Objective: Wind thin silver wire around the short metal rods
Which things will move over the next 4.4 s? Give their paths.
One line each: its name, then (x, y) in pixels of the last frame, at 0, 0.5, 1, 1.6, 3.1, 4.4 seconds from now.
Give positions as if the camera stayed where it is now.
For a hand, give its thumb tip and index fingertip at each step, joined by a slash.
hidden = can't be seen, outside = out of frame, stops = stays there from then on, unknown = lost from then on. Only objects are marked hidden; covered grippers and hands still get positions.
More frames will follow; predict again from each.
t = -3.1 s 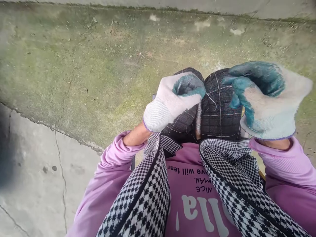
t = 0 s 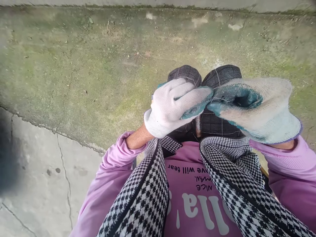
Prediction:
thin silver wire: hidden hidden (210, 96) (212, 96) (207, 86) (209, 98)
left hand: (206, 104)/(198, 94) (206, 108)/(202, 100) (209, 93)/(197, 98) (211, 94)/(200, 101) (205, 94)/(194, 91) (214, 93)/(200, 100)
right hand: (205, 106)/(207, 106) (211, 98)/(209, 104) (211, 100)/(207, 92) (210, 107)/(211, 92) (205, 84)/(217, 97) (199, 113)/(208, 102)

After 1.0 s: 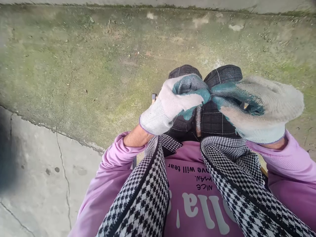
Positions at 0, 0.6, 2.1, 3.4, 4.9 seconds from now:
thin silver wire: (211, 95) (213, 95) (208, 85) (210, 97) (199, 84)
left hand: (210, 92)/(198, 97) (213, 93)/(201, 101) (206, 94)/(195, 90) (215, 92)/(201, 99) (195, 87)/(190, 86)
right hand: (213, 99)/(208, 91) (211, 106)/(212, 92) (206, 83)/(218, 96) (200, 112)/(209, 101) (194, 89)/(197, 93)

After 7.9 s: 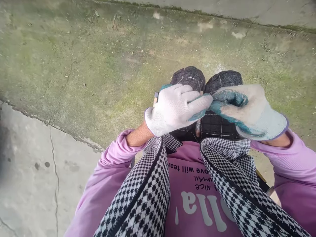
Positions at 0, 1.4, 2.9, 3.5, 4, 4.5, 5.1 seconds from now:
thin silver wire: hidden (208, 104) (209, 101) (209, 99) (209, 95) (209, 97) (203, 99)
left hand: (202, 108)/(203, 106) (200, 110)/(202, 109) (201, 108)/(203, 104) (202, 104)/(203, 101) (199, 103)/(205, 96) (201, 106)/(206, 102) (199, 106)/(194, 102)
right hand: (208, 108)/(211, 111) (207, 109)/(210, 115) (213, 105)/(206, 104) (212, 104)/(210, 98) (215, 100)/(210, 100) (210, 103)/(207, 100) (207, 106)/(207, 107)

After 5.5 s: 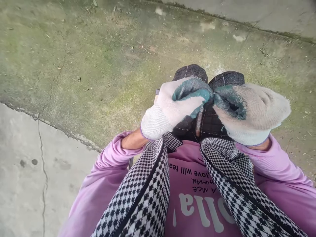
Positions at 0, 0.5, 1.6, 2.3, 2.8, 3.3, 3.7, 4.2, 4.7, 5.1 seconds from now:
thin silver wire: (213, 94) (210, 96) (209, 101) (210, 97) (212, 96) (211, 97) (208, 99) (208, 98) (206, 97) (210, 96)
left hand: (209, 98)/(206, 99) (208, 103)/(205, 99) (206, 106)/(204, 99) (207, 102)/(204, 100) (204, 103)/(200, 102) (213, 104)/(201, 99) (204, 99)/(198, 99) (204, 94)/(197, 96) (208, 105)/(196, 102) (215, 103)/(201, 102)
right hand: (211, 103)/(211, 92) (212, 106)/(207, 98) (213, 109)/(212, 108) (208, 107)/(210, 99) (214, 104)/(213, 97) (210, 106)/(208, 104) (214, 106)/(208, 105) (217, 101)/(211, 101) (214, 104)/(209, 99) (214, 104)/(208, 99)

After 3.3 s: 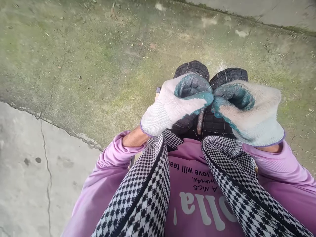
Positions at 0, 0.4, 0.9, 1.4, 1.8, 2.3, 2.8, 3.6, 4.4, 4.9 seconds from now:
thin silver wire: (213, 94) (211, 96) (210, 95) (208, 94) (213, 92) (207, 92) (210, 94) (212, 91) (215, 89) (213, 91)
left hand: (216, 101)/(204, 96) (206, 96)/(200, 97) (207, 91)/(199, 93) (210, 102)/(197, 99) (217, 100)/(203, 99) (199, 93)/(193, 92) (207, 98)/(199, 95) (207, 101)/(206, 98) (205, 98)/(211, 96) (200, 100)/(206, 93)
right hand: (212, 103)/(210, 102) (217, 103)/(210, 102) (220, 98)/(213, 98) (217, 101)/(211, 97) (217, 101)/(210, 96) unknown

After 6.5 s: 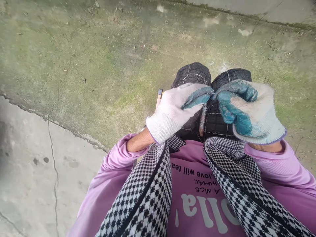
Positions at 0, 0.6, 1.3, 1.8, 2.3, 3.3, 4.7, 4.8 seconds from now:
thin silver wire: (214, 94) (219, 93) (222, 94) (217, 97) (211, 103) (216, 102) (216, 108) (220, 109)
left hand: (205, 102)/(207, 93) (212, 100)/(212, 98) (225, 98)/(213, 97) (232, 91)/(207, 104) (203, 109)/(214, 98) (204, 107)/(205, 108) (210, 113)/(212, 112) (210, 115)/(214, 110)
right hand: (217, 98)/(223, 103) (221, 100)/(224, 106) (221, 101)/(221, 104) (221, 108)/(214, 108) (220, 107)/(213, 105) (226, 107)/(223, 106) (219, 111)/(217, 113) (221, 111)/(223, 112)

